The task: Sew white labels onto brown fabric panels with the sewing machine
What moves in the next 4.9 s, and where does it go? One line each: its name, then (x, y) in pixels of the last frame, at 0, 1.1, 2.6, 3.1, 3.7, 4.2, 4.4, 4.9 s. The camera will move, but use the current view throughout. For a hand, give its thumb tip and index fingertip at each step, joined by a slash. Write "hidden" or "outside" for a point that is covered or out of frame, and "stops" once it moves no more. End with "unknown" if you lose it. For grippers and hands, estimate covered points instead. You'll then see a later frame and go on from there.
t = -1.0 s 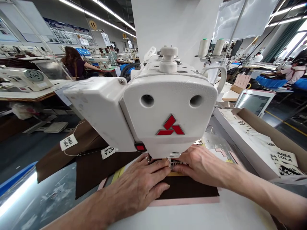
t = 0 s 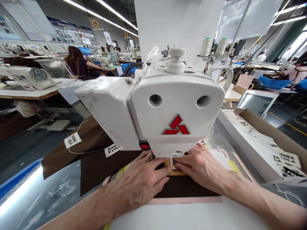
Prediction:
brown fabric panel: (180, 183) (176, 183) (172, 182) (169, 179) (169, 172) (169, 172) (166, 181) (163, 185)
white Bimba y Lola label: (177, 164) (177, 163) (177, 164) (176, 162) (175, 158) (175, 157) (166, 162) (163, 164)
left hand: (165, 177)/(174, 171) (163, 178)/(175, 169) (151, 179)/(160, 170) (152, 174)/(161, 166) (152, 169)/(160, 160) (150, 170)/(159, 161) (134, 179)/(147, 169) (155, 183)/(162, 168)
right hand: (177, 163)/(178, 167) (181, 184)/(174, 170) (179, 186)/(172, 169) (180, 176)/(172, 165) (181, 169)/(174, 162) (186, 169)/(178, 159) (187, 180)/(176, 164) (174, 197)/(166, 178)

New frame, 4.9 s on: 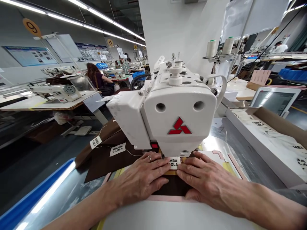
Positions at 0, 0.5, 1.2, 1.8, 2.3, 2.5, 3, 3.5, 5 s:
brown fabric panel: (173, 182) (176, 181) (177, 182) (178, 181) (180, 181) (180, 180) (178, 179) (179, 180) (181, 175)
white Bimba y Lola label: (172, 163) (175, 162) (173, 163) (172, 163) (172, 163) (172, 163) (171, 163) (171, 163) (181, 159)
left hand: (165, 180)/(171, 167) (169, 181)/(179, 165) (169, 182)/(178, 167) (169, 182)/(181, 169) (169, 181)/(179, 167) (167, 181)/(179, 168) (168, 182)/(179, 167) (167, 180)/(180, 169) (164, 176)/(173, 162)
right hand: (183, 193)/(175, 176) (187, 192)/(177, 174) (190, 183)/(181, 168) (190, 182)/(181, 172) (246, 170)/(230, 159) (243, 171)/(230, 161) (240, 168)/(229, 161) (243, 166)/(231, 159) (251, 165)/(236, 157)

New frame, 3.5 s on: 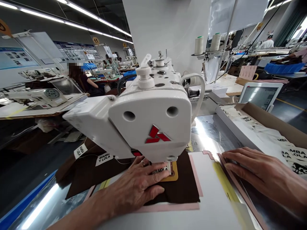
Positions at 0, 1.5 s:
white Bimba y Lola label: (162, 168) (172, 163)
left hand: (158, 187)/(171, 173) (154, 183)/(163, 167)
right hand: (232, 165)/(221, 158) (239, 164)/(226, 156)

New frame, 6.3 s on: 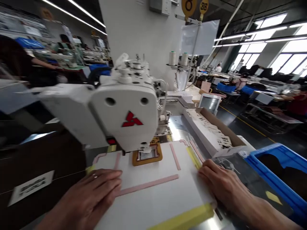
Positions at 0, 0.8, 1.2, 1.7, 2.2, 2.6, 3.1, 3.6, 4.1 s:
right hand: (203, 175)/(201, 178) (149, 209)/(149, 176) (159, 201)/(150, 182) (156, 208)/(150, 176) (154, 202)/(148, 174) (154, 210)/(149, 169) (152, 209)/(147, 165) (152, 208)/(148, 165) (145, 207)/(141, 164)

